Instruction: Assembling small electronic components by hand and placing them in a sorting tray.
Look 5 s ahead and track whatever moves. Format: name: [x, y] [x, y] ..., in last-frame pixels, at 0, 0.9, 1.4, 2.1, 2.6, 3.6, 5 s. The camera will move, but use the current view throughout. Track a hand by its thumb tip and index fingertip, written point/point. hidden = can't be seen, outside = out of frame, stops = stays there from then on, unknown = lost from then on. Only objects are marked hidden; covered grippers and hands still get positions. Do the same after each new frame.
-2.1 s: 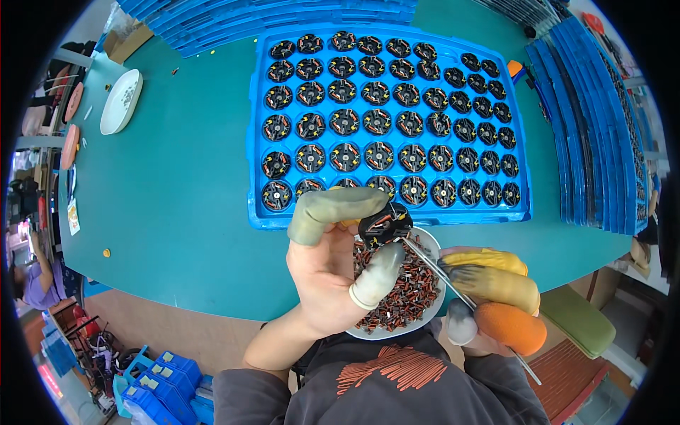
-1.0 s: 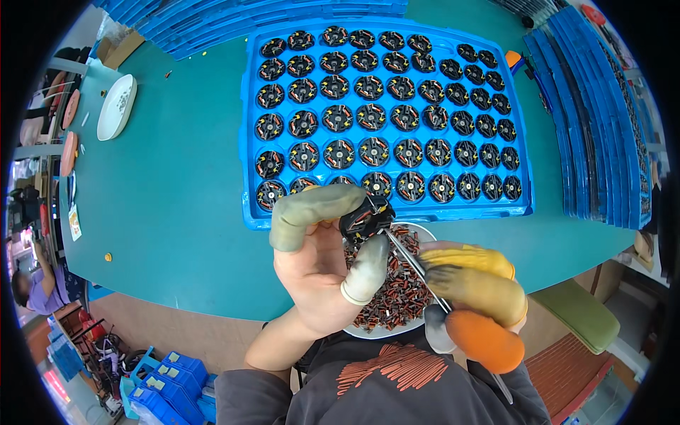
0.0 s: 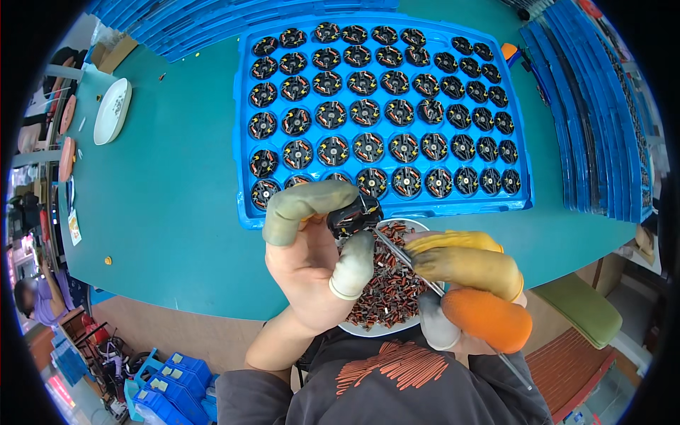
round black motor end cap: [354, 216] [344, 203] [355, 208] [399, 216] [409, 225] [442, 38] [437, 42]
round black motor end cap: [461, 45] [461, 45] [461, 45] [461, 45] [461, 45] [461, 45] [417, 206]
metal tweezers: [442, 294] [412, 312] [479, 283] [523, 259] stops
left hand: [368, 243]/[328, 195] [345, 223]/[313, 182] [344, 222]/[317, 163] [383, 242]/[357, 167] [402, 261]/[391, 186] [431, 46]/[418, 26] [413, 240]/[390, 137]
right hand: [414, 294]/[423, 275] [382, 300]/[392, 288] [505, 285]/[523, 267] [381, 296]/[375, 288] [381, 318]/[375, 307] [425, 322]/[426, 302] [441, 282]/[442, 260]

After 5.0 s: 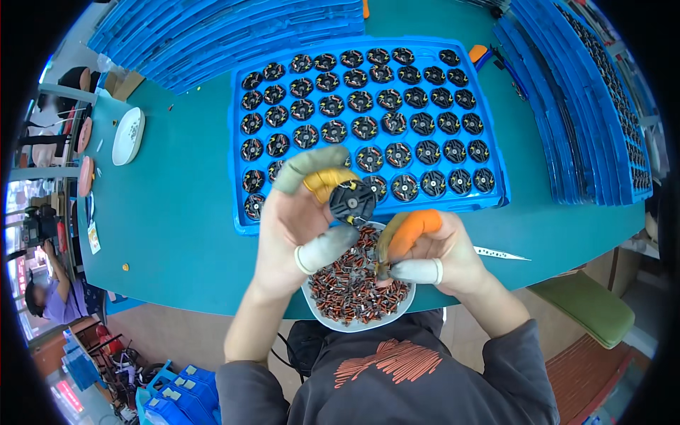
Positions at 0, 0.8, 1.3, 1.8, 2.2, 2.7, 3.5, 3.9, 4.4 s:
round black motor end cap: [352, 202] [373, 236] [376, 233] [374, 245] [362, 236] [357, 236] [358, 242] [375, 241] [347, 225]
left hand: [353, 231]/[335, 149] [362, 270]/[366, 205] [363, 261]/[370, 204] [365, 279]/[373, 218] [357, 265]/[359, 211] [355, 262]/[355, 212] [355, 261]/[350, 225] [367, 265]/[370, 221] [345, 247]/[343, 202]
right hand: [398, 274]/[398, 254] [390, 266]/[384, 252] [400, 269]/[387, 261] [391, 287]/[376, 273] [390, 266]/[381, 256] [381, 255]/[380, 238] [367, 267]/[377, 223] [376, 259]/[387, 209] [367, 262]/[372, 232]

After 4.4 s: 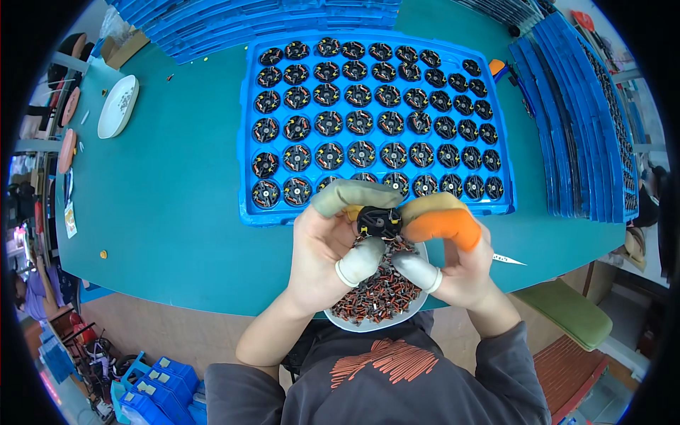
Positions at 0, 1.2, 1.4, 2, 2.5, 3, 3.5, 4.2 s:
round black motor end cap: [379, 222] [380, 216] [379, 214] [391, 229] [380, 220] [363, 213] [361, 217] [366, 211]
left hand: [381, 245]/[385, 198] [387, 240]/[382, 187] [385, 239]/[378, 186] [392, 251]/[398, 198] [384, 246]/[386, 186] [364, 239]/[354, 181] [360, 245]/[354, 180] [372, 253]/[359, 171]
right hand: [398, 262]/[412, 232] [399, 235]/[414, 220] [402, 233]/[414, 218] [405, 252]/[419, 227] [405, 263]/[407, 246] [383, 297]/[374, 287] [399, 288]/[401, 275] [397, 287]/[397, 264]

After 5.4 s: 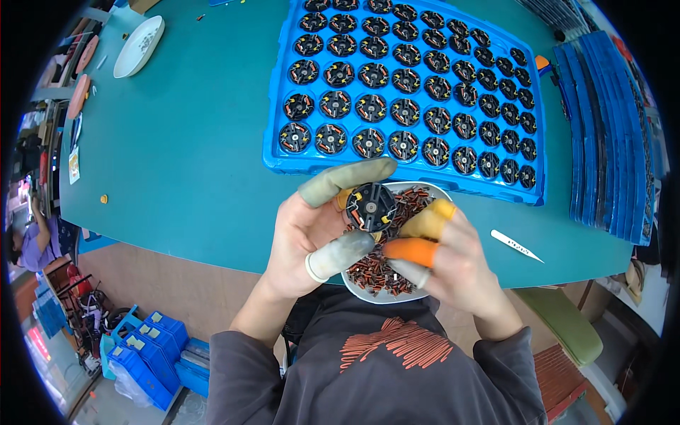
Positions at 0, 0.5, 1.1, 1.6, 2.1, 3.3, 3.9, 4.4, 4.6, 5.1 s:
round black motor end cap: [371, 207] [385, 217] [403, 245] [402, 252] [410, 250] [421, 228] [427, 233] [424, 218] [422, 216] [427, 226]
left hand: [367, 248]/[377, 164] [379, 260]/[393, 178] [395, 291]/[418, 221] [390, 295]/[416, 233] [400, 290]/[421, 230] [408, 258]/[428, 181] [414, 260]/[436, 200] [419, 251]/[441, 189] [428, 252]/[443, 189] [426, 247]/[449, 202]
right hand: [403, 265]/[398, 250] [435, 259]/[440, 237] [423, 253]/[429, 233] [419, 256]/[427, 231] [422, 252]/[431, 237] [447, 250]/[459, 227] [442, 258]/[446, 239] [452, 260]/[441, 231] [446, 256]/[439, 229] [438, 248]/[464, 207]

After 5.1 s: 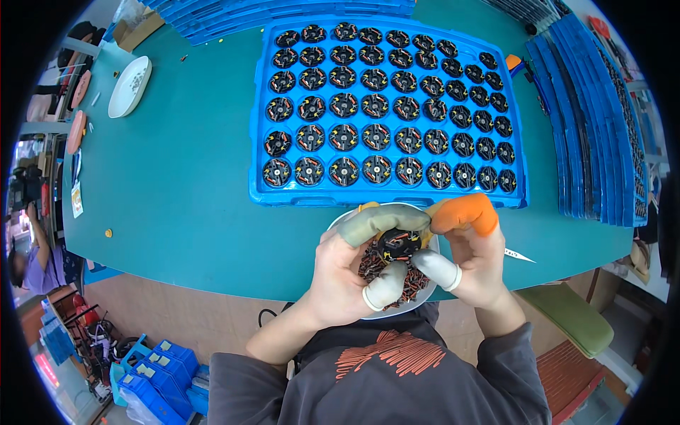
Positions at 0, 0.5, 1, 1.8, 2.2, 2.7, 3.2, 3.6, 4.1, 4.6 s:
round black motor end cap: [399, 244] [397, 246] [412, 247] [389, 230] [393, 231] [397, 230] [408, 235] [404, 236] [405, 233] [400, 148]
left hand: [401, 264]/[417, 221] [401, 265]/[408, 221] [403, 269]/[411, 226] [385, 255]/[386, 204] [390, 258]/[392, 208] [399, 254]/[395, 203] [408, 257]/[405, 202] [405, 257]/[400, 208] [403, 262]/[398, 208] [409, 180]/[410, 117]
right hand: [413, 263]/[433, 223] [413, 271]/[431, 222] [418, 267]/[436, 213] [404, 263]/[421, 244] [403, 259]/[419, 246] [411, 251]/[424, 243] [415, 264]/[430, 247] [424, 257]/[433, 237] [419, 265]/[432, 229] [392, 270]/[393, 250]

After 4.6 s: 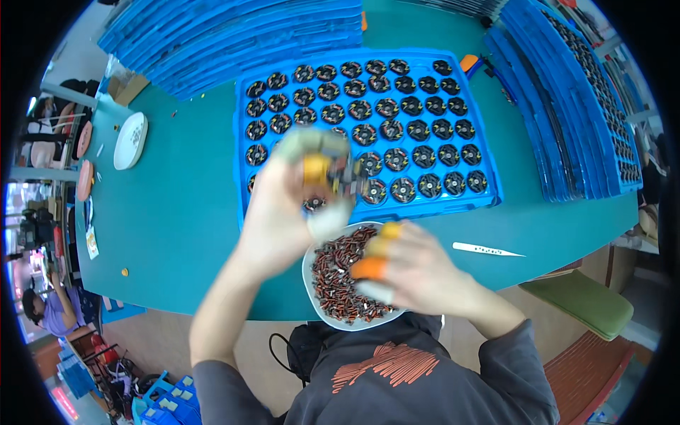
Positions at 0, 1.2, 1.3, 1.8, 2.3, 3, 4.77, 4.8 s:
black mesh pouch with cable: [308, 345] [308, 345] [308, 345] [305, 354] [316, 339] [322, 352] [348, 348] [348, 347]
left hand: [357, 203]/[351, 147] [150, 330]/[157, 321] [203, 355]/[210, 354] [309, 350]/[323, 347] [280, 340]/[303, 335] [308, 371]/[299, 327] [331, 343]/[327, 322] [332, 343]/[328, 323]
right hand: [367, 285]/[364, 266] [365, 385]/[333, 379] [350, 391]/[318, 385] [310, 352]/[280, 327] [338, 335]/[311, 297] [348, 363]/[313, 315] [384, 371]/[353, 315] [383, 373]/[353, 316]

